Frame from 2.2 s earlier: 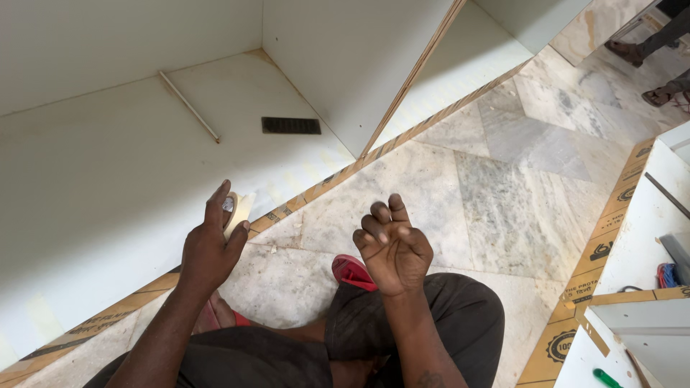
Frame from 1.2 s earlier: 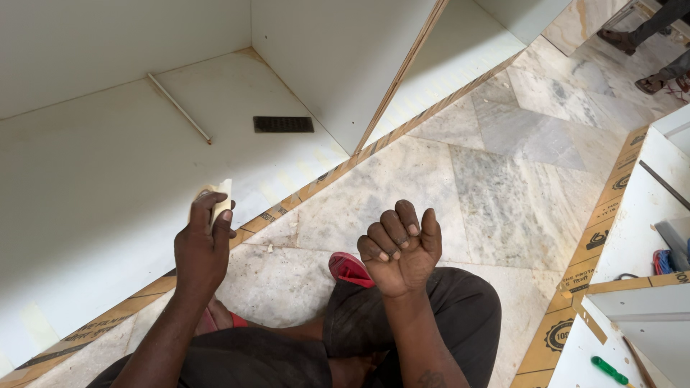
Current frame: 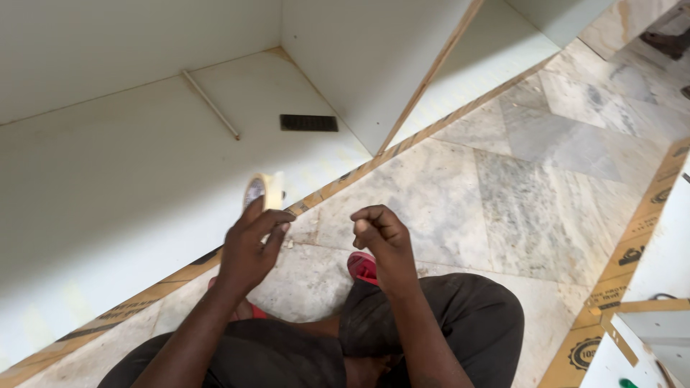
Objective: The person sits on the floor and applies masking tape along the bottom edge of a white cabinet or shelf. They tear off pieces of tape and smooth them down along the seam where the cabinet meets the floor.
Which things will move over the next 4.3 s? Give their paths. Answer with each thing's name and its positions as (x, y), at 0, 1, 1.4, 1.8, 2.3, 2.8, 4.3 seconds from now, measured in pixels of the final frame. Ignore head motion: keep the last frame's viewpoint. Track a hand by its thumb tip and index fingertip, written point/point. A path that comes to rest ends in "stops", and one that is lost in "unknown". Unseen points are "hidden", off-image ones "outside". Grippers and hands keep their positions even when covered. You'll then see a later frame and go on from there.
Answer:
cream masking tape roll: (263, 196) (280, 222) (257, 194) (239, 173) (241, 177) (241, 177) (222, 163)
left hand: (285, 226)/(289, 220) (289, 250)/(294, 225) (256, 222)/(264, 210) (262, 197)/(259, 200) (268, 203)/(266, 202) (266, 202)/(265, 201) (254, 175)/(252, 176)
right hand: (360, 222)/(354, 219) (309, 216)/(314, 210) (290, 227)/(289, 231) (272, 216)/(268, 218) (270, 214)/(270, 219) (269, 215)/(271, 216) (244, 244)/(277, 209)

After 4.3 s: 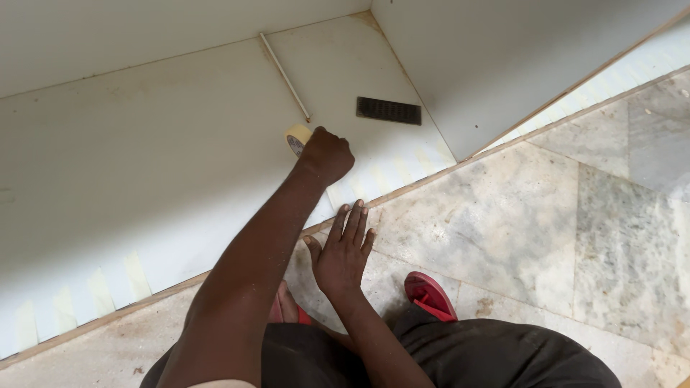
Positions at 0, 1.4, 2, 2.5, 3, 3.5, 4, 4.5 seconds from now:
cream masking tape roll: (301, 141) (289, 150) (249, 186) (305, 216) (368, 247) (395, 294) (338, 296) (363, 251)
left hand: (331, 162)/(328, 161) (321, 185)/(316, 186) (259, 194)/(243, 163) (316, 225)/(304, 189) (380, 260)/(360, 193) (392, 320)/(406, 252) (324, 298)/(331, 237) (358, 268)/(358, 200)
right hand: (306, 236)/(349, 207) (298, 205)/(321, 182) (338, 228)/(337, 197) (331, 215)/(338, 186) (432, 280)/(421, 294) (449, 292)/(449, 274) (378, 327)/(377, 295) (391, 261)/(396, 242)

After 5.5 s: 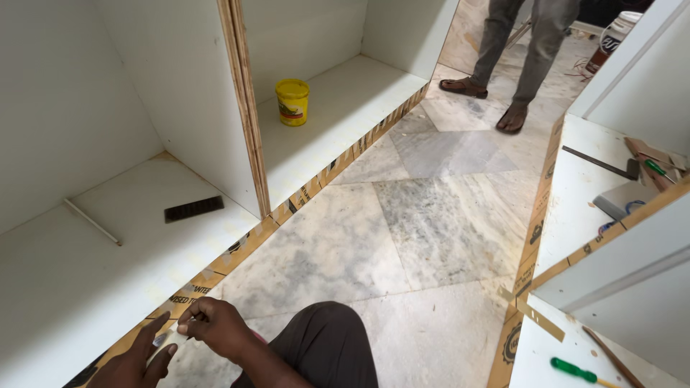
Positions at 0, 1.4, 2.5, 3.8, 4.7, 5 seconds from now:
cream masking tape roll: (165, 345) hidden (126, 300) (127, 305) stops
left hand: (171, 346)/(160, 319) (181, 362)/(180, 352) (162, 319)/(159, 316) (160, 326)/(159, 317) (162, 317)/(161, 312) (162, 320)/(159, 315)
right hand: (179, 328)/(184, 323) (194, 345)/(197, 347) (191, 332)/(194, 330) (191, 332)/(199, 331) (173, 362)/(216, 325) (172, 355)/(221, 321)

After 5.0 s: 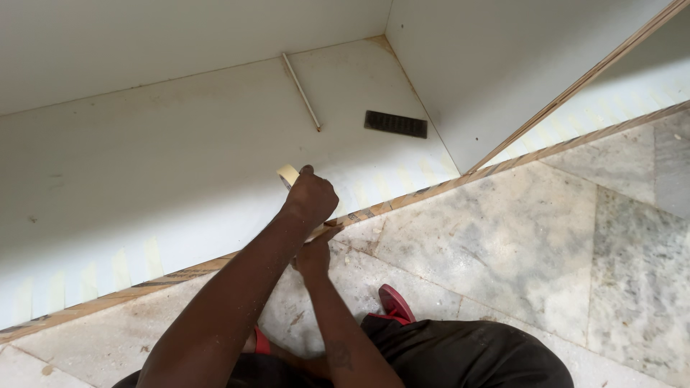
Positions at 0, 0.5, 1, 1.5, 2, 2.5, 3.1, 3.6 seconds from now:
cream masking tape roll: (290, 179) (280, 158) (276, 161) (274, 161) (275, 167) (244, 190) (236, 231) (258, 235)
left hand: (311, 209)/(310, 203) (300, 184)/(295, 190) (303, 183)/(302, 179) (307, 188)/(304, 184) (301, 196)/(296, 197) (248, 190)/(250, 174) (244, 237)/(235, 207) (260, 241)/(237, 203)
right hand: (296, 238)/(341, 236) (317, 249)/(332, 221) (285, 240)/(312, 211) (284, 230)/(308, 199) (283, 224)/(309, 199) (282, 218)/(312, 192) (276, 243)/(296, 205) (324, 296)/(332, 302)

